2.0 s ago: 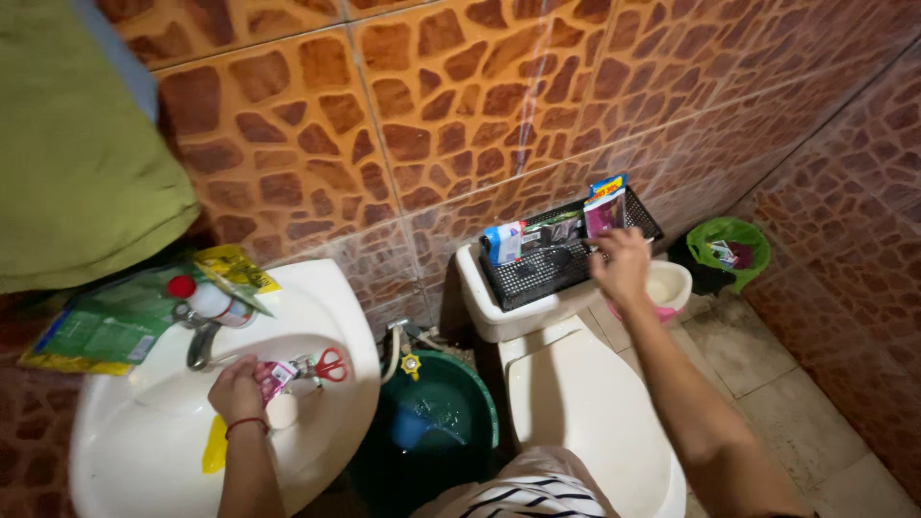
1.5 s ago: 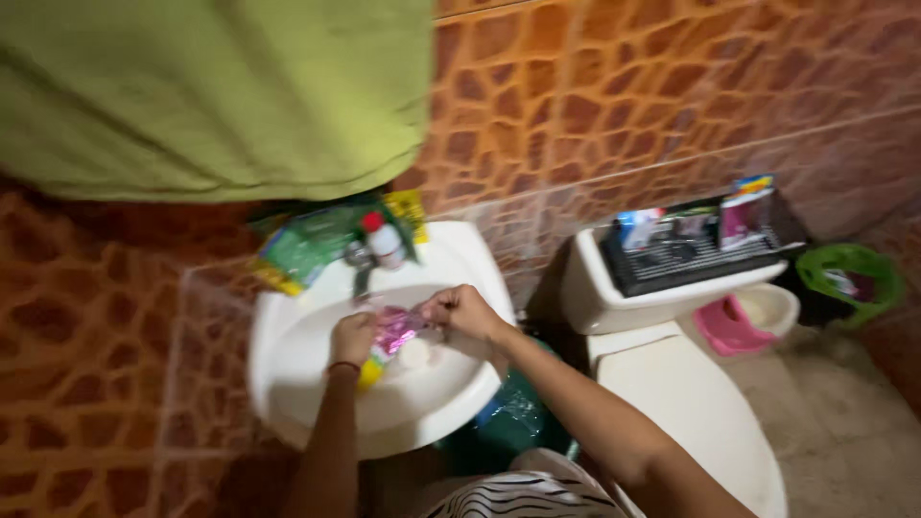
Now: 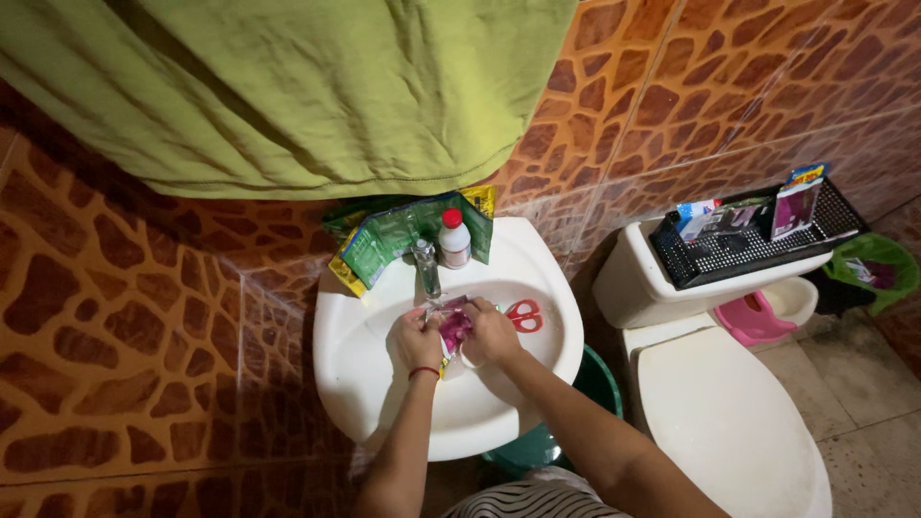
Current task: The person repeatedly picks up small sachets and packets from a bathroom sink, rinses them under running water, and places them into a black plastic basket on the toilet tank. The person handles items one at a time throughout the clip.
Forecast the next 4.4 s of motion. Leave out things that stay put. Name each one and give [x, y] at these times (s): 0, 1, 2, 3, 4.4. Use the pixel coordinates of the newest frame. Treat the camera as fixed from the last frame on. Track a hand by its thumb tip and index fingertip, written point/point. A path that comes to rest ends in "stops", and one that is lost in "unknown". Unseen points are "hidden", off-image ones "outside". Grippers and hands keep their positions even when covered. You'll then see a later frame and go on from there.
pink and white sachet: [455, 329] [466, 308] [453, 316] [483, 306] [780, 231]
left hand: [437, 315]/[423, 312] [428, 300]/[436, 307] [445, 300]/[442, 299] [459, 308]/[456, 305] [685, 224]/[670, 219]
right hand: [469, 337]/[464, 311] [436, 330]/[441, 297] [486, 310]/[473, 301] [492, 295]/[485, 291] [801, 225]/[797, 223]

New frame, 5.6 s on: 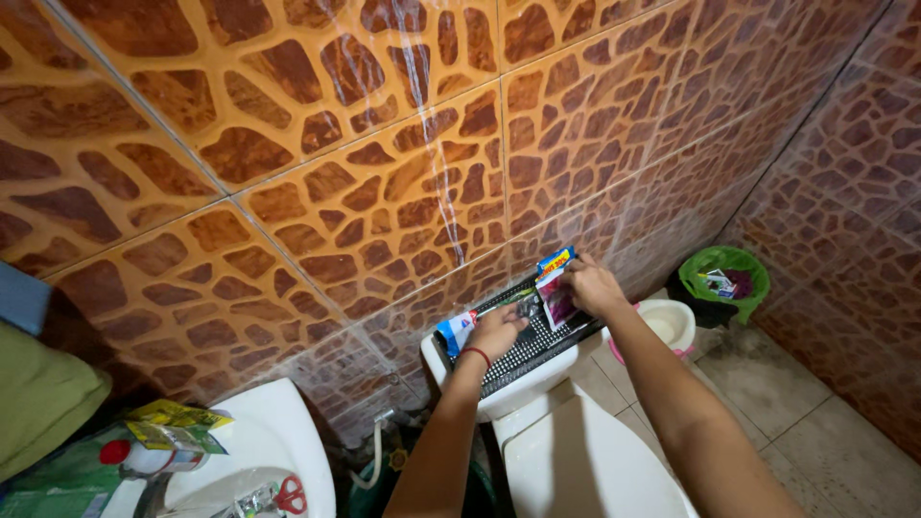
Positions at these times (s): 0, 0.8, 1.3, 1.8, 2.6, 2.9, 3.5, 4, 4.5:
pink and white sachet: [555, 299] [559, 303] [571, 322] [570, 309] [556, 312] [554, 305] [552, 291] stops
left hand: [524, 325]/[519, 309] [520, 328]/[509, 311] [557, 321]/[543, 314] [548, 315]/[545, 312] [544, 312]/[540, 314] [547, 313]/[535, 307] [471, 322]/[470, 320] [252, 422]/[263, 439] [242, 438]/[237, 455]
right hand: [576, 295]/[560, 284] [576, 294]/[561, 274] [584, 291]/[575, 274] [590, 283]/[588, 275] [555, 294]/[549, 289] [571, 284]/[558, 274] [483, 329]/[488, 317] [252, 453]/[259, 446] [253, 493]/[256, 487]

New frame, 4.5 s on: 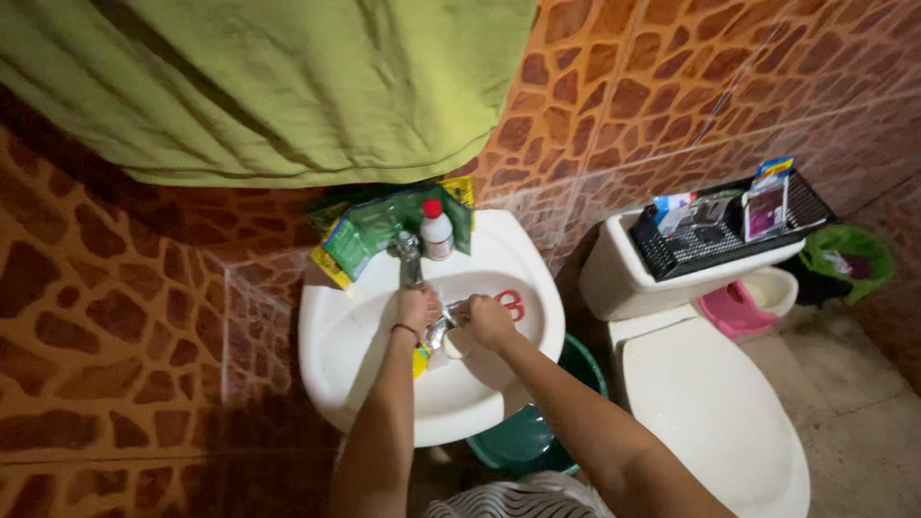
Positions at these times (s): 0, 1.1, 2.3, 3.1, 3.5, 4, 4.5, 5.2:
gold-brown foil sachet: [449, 317] [450, 305] [430, 301] [444, 292] [455, 294] [513, 265] [624, 246] [738, 220]
left hand: [431, 286]/[429, 297] [441, 288]/[439, 291] [428, 311]/[430, 305] [438, 281]/[467, 280] [441, 282]/[462, 282] [478, 255]/[494, 260] [569, 231]/[596, 237] [686, 232]/[690, 228]
right hand: [465, 324]/[463, 321] [457, 299]/[454, 294] [435, 301]/[432, 292] [460, 310]/[463, 302] [474, 307]/[478, 300] [540, 271]/[541, 266] [660, 259]/[659, 216] [802, 215]/[792, 206]

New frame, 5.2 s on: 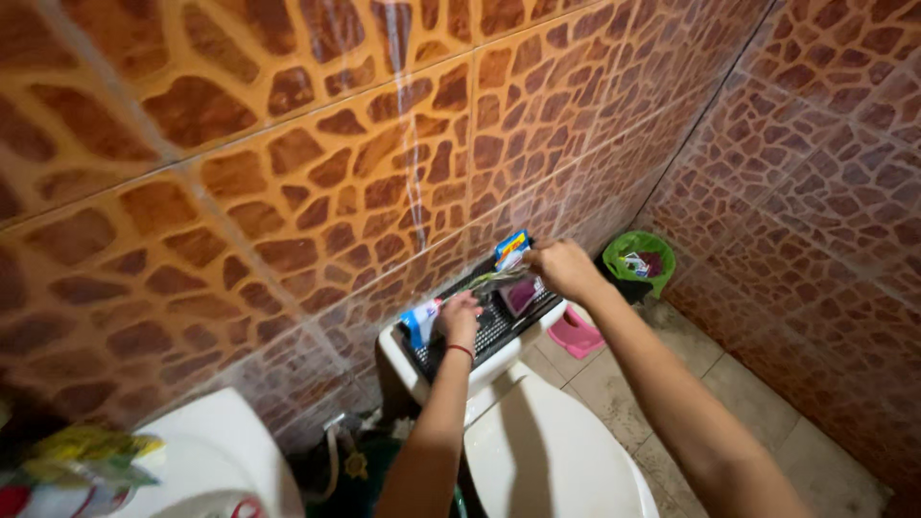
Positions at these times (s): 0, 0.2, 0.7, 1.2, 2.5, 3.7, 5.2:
gold-brown foil sachet: [497, 279] [525, 269] [509, 266] [499, 279] [479, 281] stops
left hand: [466, 295]/[470, 288] [502, 300]/[493, 287] [516, 296]/[508, 287] [523, 298]/[512, 283] [205, 465]/[239, 482] outside outside
right hand: [535, 269]/[524, 262] [562, 260]/[555, 251] [527, 241]/[513, 233] [517, 281]/[511, 275] [293, 405]/[292, 400] outside [227, 498]/[224, 497]

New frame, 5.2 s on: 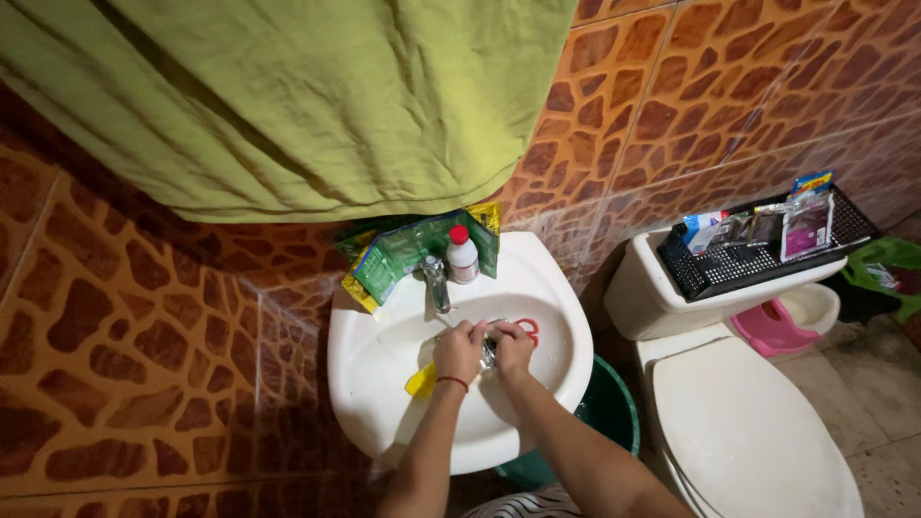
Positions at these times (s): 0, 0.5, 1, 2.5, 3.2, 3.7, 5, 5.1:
green and silver foil sachet: [486, 348] [467, 334] [476, 324] [455, 327] [632, 255] [716, 239] [796, 217] [796, 217]
black sachet: [738, 229] [738, 229] [738, 229] [738, 229] hidden hidden [709, 241] [712, 241]
left hand: [484, 323]/[472, 337] [466, 331]/[457, 326] [448, 315]/[447, 318] [445, 320]/[445, 330] [613, 243]/[595, 254] [739, 248]/[724, 240] [611, 272]/[606, 275] [619, 276]/[614, 278]
right hand: [493, 328]/[490, 327] [487, 319]/[480, 323] [496, 318]/[491, 307] [478, 308]/[477, 313] [677, 227]/[690, 248] [765, 238]/[758, 235] [734, 241]/[734, 244] [730, 246]/[730, 247]

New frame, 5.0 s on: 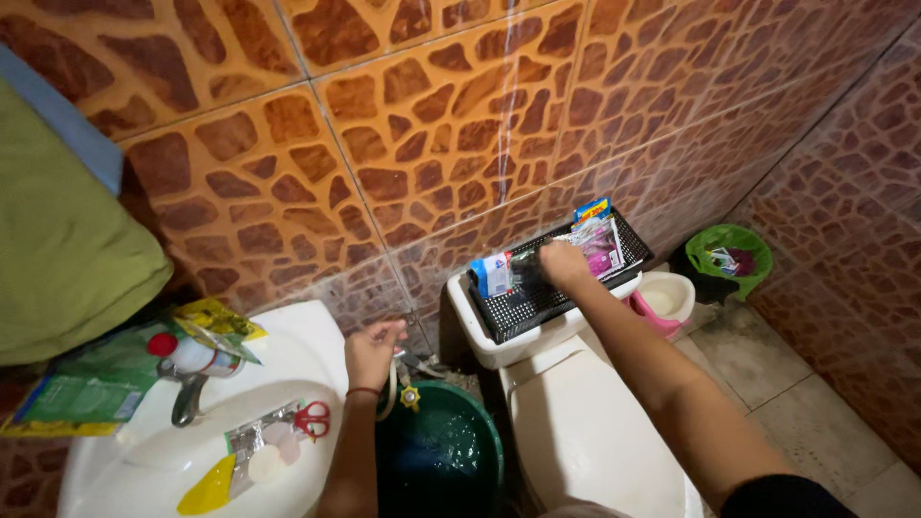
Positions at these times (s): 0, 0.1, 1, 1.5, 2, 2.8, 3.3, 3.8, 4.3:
gold-brown foil sachet: hidden hidden hidden [552, 254] [569, 261] [557, 252] stops
black sachet: [528, 263] [529, 264] [536, 268] [546, 268] [547, 264] [530, 276] [531, 278] [508, 265] [508, 265]
left hand: [401, 324]/[403, 325] [413, 325]/[414, 326] [518, 295]/[521, 283] [527, 281]/[528, 283] [522, 280]/[530, 266] [497, 277]/[500, 251] [504, 282]/[504, 239] [306, 398]/[317, 392] [231, 394]/[251, 381]
right hand: [550, 261]/[552, 263] [545, 267]/[547, 268] [545, 273]/[534, 266] [564, 257]/[551, 243] [580, 259]/[573, 254] [528, 300]/[526, 290] [536, 286]/[533, 283] [409, 330]/[404, 324] [283, 409]/[272, 407]

